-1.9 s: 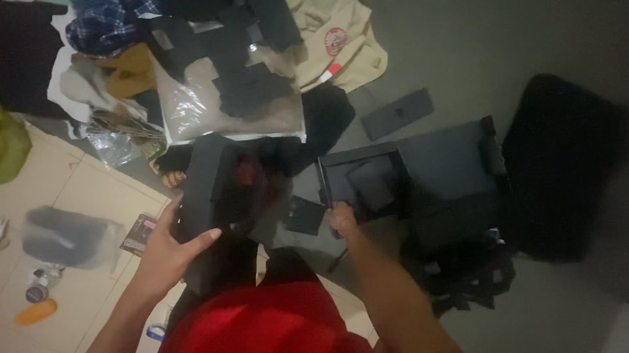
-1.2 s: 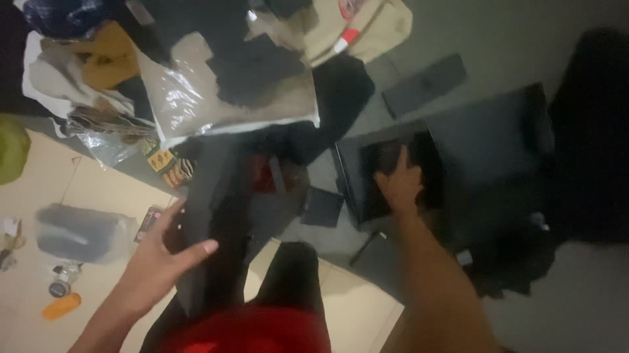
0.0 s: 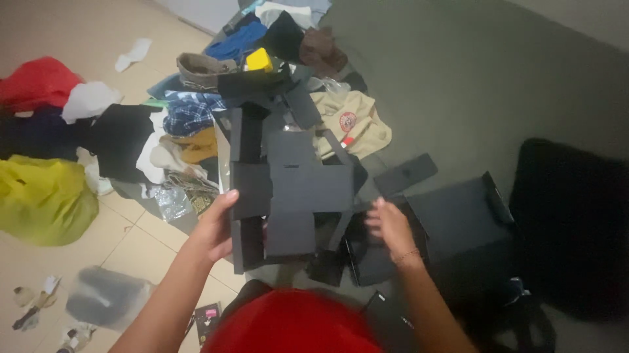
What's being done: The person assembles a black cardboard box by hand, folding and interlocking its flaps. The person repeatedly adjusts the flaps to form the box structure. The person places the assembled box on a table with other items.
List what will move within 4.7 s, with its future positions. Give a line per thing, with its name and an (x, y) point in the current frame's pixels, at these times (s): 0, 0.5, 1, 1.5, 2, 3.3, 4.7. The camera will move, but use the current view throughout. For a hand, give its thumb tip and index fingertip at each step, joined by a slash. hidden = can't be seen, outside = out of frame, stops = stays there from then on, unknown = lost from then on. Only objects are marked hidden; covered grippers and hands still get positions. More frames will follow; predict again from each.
black folding cardboard box with flaps: (293, 190) (297, 152) (269, 120) (257, 134) (258, 147) (268, 170) (267, 166)
left hand: (232, 195)/(258, 196) (232, 141)/(260, 145) (254, 115)/(278, 123) (249, 142)/(271, 144) (253, 136)/(267, 142) (275, 174)/(285, 181) (205, 169)/(235, 183)
right hand: (380, 202)/(373, 205) (338, 166)/(323, 160) (259, 158)/(296, 109) (232, 195)/(247, 159) (300, 209)/(297, 207) (263, 221)/(248, 203) (286, 164)/(280, 156)

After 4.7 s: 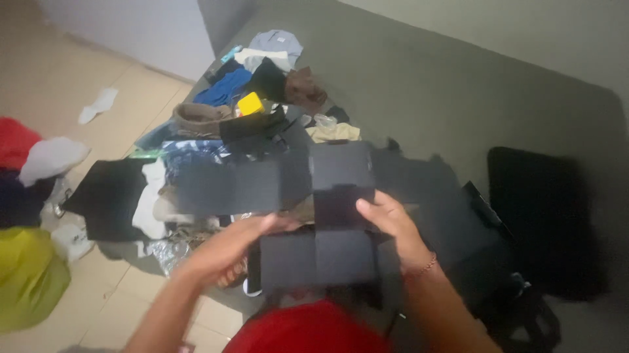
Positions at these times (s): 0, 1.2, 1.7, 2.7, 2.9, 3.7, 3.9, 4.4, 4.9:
black folding cardboard box with flaps: (329, 206) (321, 176) (311, 178) (366, 198) (372, 201) (369, 188) (372, 185) (366, 196) (365, 196)
left hand: (270, 216)/(285, 226) (286, 154)/(317, 167) (296, 179)/(325, 181) (373, 211)/(337, 154) (369, 196)/(338, 155) (365, 200)/(334, 168) (368, 203)/(338, 166) (359, 201)/(331, 165) (360, 200)/(332, 163)
right hand: (359, 203)/(342, 196) (367, 189)/(338, 179) (289, 251)/(286, 229) (395, 181)/(365, 163) (395, 189)/(371, 171) (395, 196)/(401, 186) (389, 192)/(400, 188) (401, 192)/(375, 182) (402, 190)/(384, 180)

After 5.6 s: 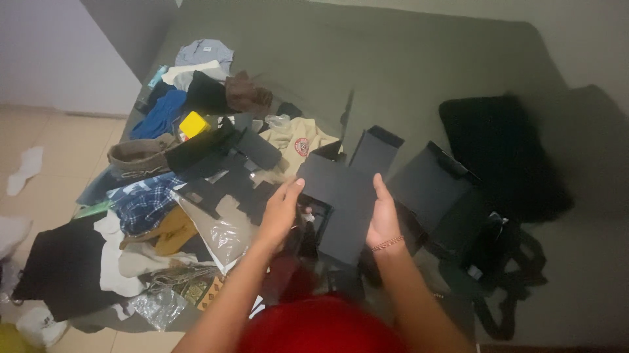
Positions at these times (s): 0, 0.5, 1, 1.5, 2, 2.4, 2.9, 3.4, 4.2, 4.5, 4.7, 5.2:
black folding cardboard box with flaps: (339, 196) (338, 193) (336, 179) (333, 192) (337, 190) (331, 197) (329, 202) (330, 200) (330, 219) (335, 224) (337, 225) (336, 239)
left hand: (299, 181)/(305, 177) (324, 197)/(304, 166) (329, 198)/(308, 167) (330, 226)/(304, 152) (313, 218)/(324, 157) (321, 220)/(329, 166) (325, 220)/(328, 164) (324, 215)/(328, 154) (334, 199)/(324, 172) (325, 193)/(316, 197) (320, 195)/(312, 200) (336, 196)/(321, 205)
right hand: (377, 173)/(351, 174) (389, 166)/(363, 164) (364, 170)/(382, 148) (375, 172)/(366, 152) (376, 164)/(346, 161) (360, 160)/(338, 159) (351, 175)/(342, 166) (345, 237)/(349, 157) (353, 219)/(354, 191) (360, 185)/(357, 181) (361, 188)/(348, 185) (365, 193)/(342, 196)

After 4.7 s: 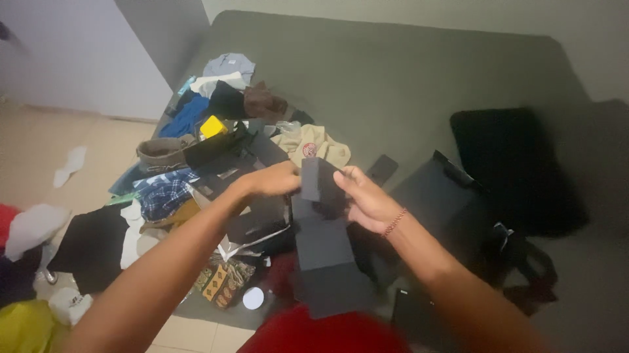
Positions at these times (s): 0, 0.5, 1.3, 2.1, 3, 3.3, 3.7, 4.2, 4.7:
black folding cardboard box with flaps: (320, 211) (319, 224) (313, 218) (216, 247) (193, 237) (190, 229) (195, 225) (218, 216) (248, 208)
left hand: (307, 183)/(302, 190) (318, 181)/(308, 193) (311, 187)/(307, 198) (215, 238)/(233, 227) (114, 229)/(181, 223) (131, 229)/(172, 227) (161, 215)/(178, 204) (194, 221)/(181, 186) (199, 180)/(212, 175)
right hand: (340, 173)/(332, 174) (348, 182)/(329, 186) (324, 228)/(322, 207) (233, 204)/(232, 203) (212, 224)/(225, 207) (204, 221)/(216, 207) (202, 217)/(214, 201) (229, 214)/(236, 198) (259, 211)/(267, 186)

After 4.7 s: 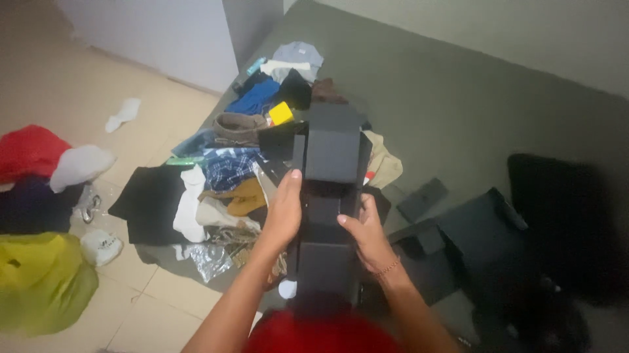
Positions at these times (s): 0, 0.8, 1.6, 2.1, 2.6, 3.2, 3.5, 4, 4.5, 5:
black folding cardboard box with flaps: (327, 211) (345, 205) (346, 221) (336, 233) (341, 235) (336, 237) (336, 239) stops
left hand: (293, 174)/(296, 170) (310, 173)/(314, 168) (339, 206)/(334, 194) (336, 212)/(310, 188) (333, 210)/(321, 197) (332, 221)/(321, 210) (319, 235)/(318, 212) (323, 226)/(324, 211) (328, 226)/(324, 211) (321, 229)/(323, 216)
right hand: (340, 217)/(347, 195) (402, 150)/(368, 146) (380, 141)/(357, 151) (355, 169)/(344, 166) (357, 169)/(349, 168) (343, 178)/(339, 182) (345, 188)/(339, 186) (338, 211)/(337, 207) (346, 202)/(343, 207) (347, 213)/(340, 219)

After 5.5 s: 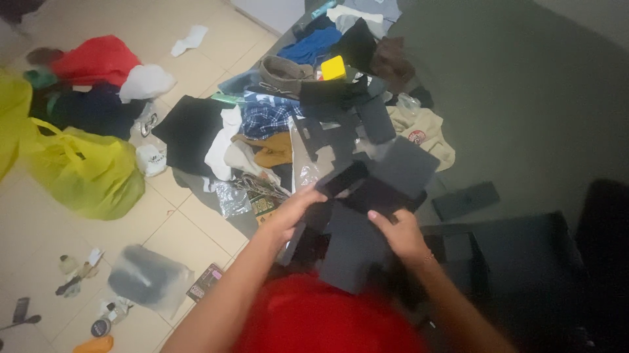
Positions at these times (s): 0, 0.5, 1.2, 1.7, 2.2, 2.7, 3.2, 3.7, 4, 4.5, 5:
black folding cardboard box with flaps: (352, 218) (348, 216) (335, 209) (333, 199) (338, 198) (340, 200) (344, 193) (325, 168) (319, 164) (331, 158) (340, 168)
left hand: (324, 199)/(331, 188) (312, 207)/(320, 195) (303, 198)/(307, 189) (314, 179)/(305, 163) (325, 180)/(319, 161) (324, 181)/(329, 177) (326, 185)/(325, 167) (312, 170)/(285, 159) (311, 171)/(270, 160) (306, 172)/(300, 161) (337, 199)/(292, 162)
right hand: (372, 217)/(387, 221) (384, 200)/(378, 192) (407, 198)/(381, 197) (377, 193)/(377, 179) (352, 194)/(355, 176) (357, 196)/(359, 180) (359, 196)/(374, 169) (390, 220)/(392, 207) (372, 237)/(377, 220) (389, 223)/(377, 200) (371, 211)/(377, 180)

